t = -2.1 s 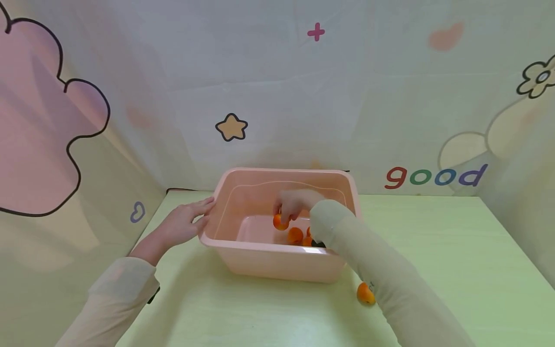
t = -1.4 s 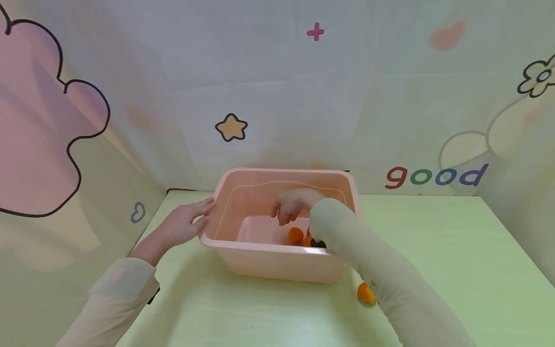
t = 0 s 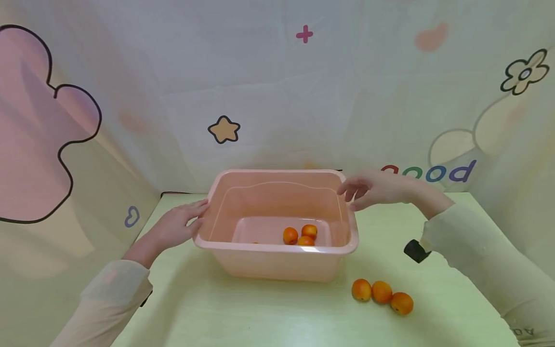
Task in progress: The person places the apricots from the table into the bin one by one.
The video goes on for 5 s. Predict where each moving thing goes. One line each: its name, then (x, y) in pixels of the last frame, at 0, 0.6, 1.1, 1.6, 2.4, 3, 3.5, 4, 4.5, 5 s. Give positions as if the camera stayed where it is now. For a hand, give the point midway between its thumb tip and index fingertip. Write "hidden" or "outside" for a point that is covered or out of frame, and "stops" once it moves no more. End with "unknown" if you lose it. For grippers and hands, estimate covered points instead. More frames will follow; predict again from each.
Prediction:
orange apricot: (362, 290) (362, 290) (362, 290) (362, 290) (358, 285) hidden hidden (352, 344) (334, 267) (303, 201)
right hand: (342, 201) (367, 232) (359, 263) (354, 278) (352, 279) (344, 274) unknown

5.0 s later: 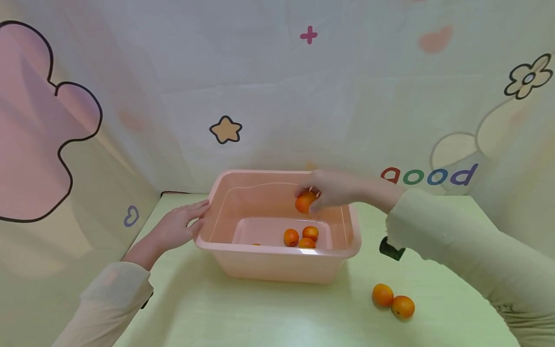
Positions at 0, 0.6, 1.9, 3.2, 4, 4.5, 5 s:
orange apricot: (305, 202) (283, 194) (273, 241) stops
right hand: (304, 205) (283, 194) (281, 202) (339, 201) (370, 245) (370, 268) (373, 284)

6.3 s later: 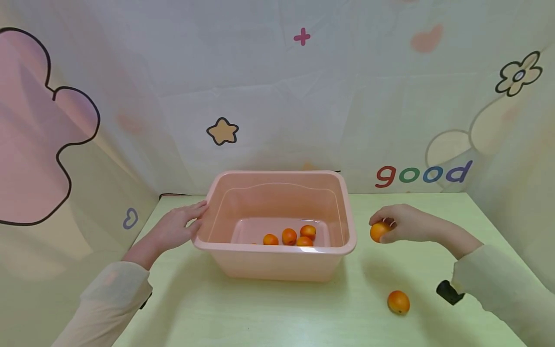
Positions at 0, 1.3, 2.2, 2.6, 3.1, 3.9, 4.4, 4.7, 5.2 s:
orange apricot: (381, 231) (305, 188) (276, 203) (273, 210) (272, 235) stops
right hand: (370, 229) (303, 191) (279, 204) (274, 207) (274, 208) (304, 188) (352, 197) (368, 216) (377, 246)

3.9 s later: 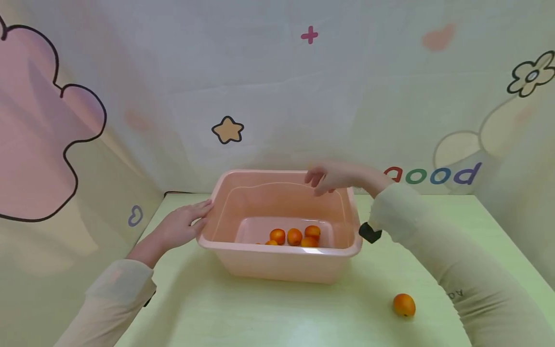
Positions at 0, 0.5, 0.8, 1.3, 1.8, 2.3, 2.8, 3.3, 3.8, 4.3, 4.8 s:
orange apricot: (404, 306) (404, 306) (404, 306) (404, 306) (404, 306) (404, 303) (404, 292) (401, 251) (383, 217) (357, 195) (324, 186)
right hand: (310, 188) (359, 198) (374, 218) (383, 248) (390, 278) (396, 296) (393, 286) (388, 248) (373, 217) (349, 198) (319, 188)

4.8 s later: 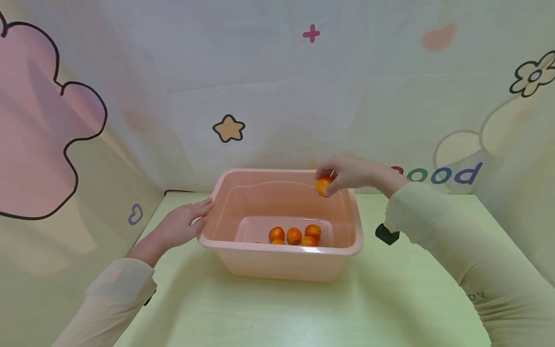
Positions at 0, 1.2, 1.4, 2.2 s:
orange apricot: (325, 186) (287, 196) (286, 199) (285, 208)
right hand: (320, 187) (288, 196) (290, 199) (286, 205)

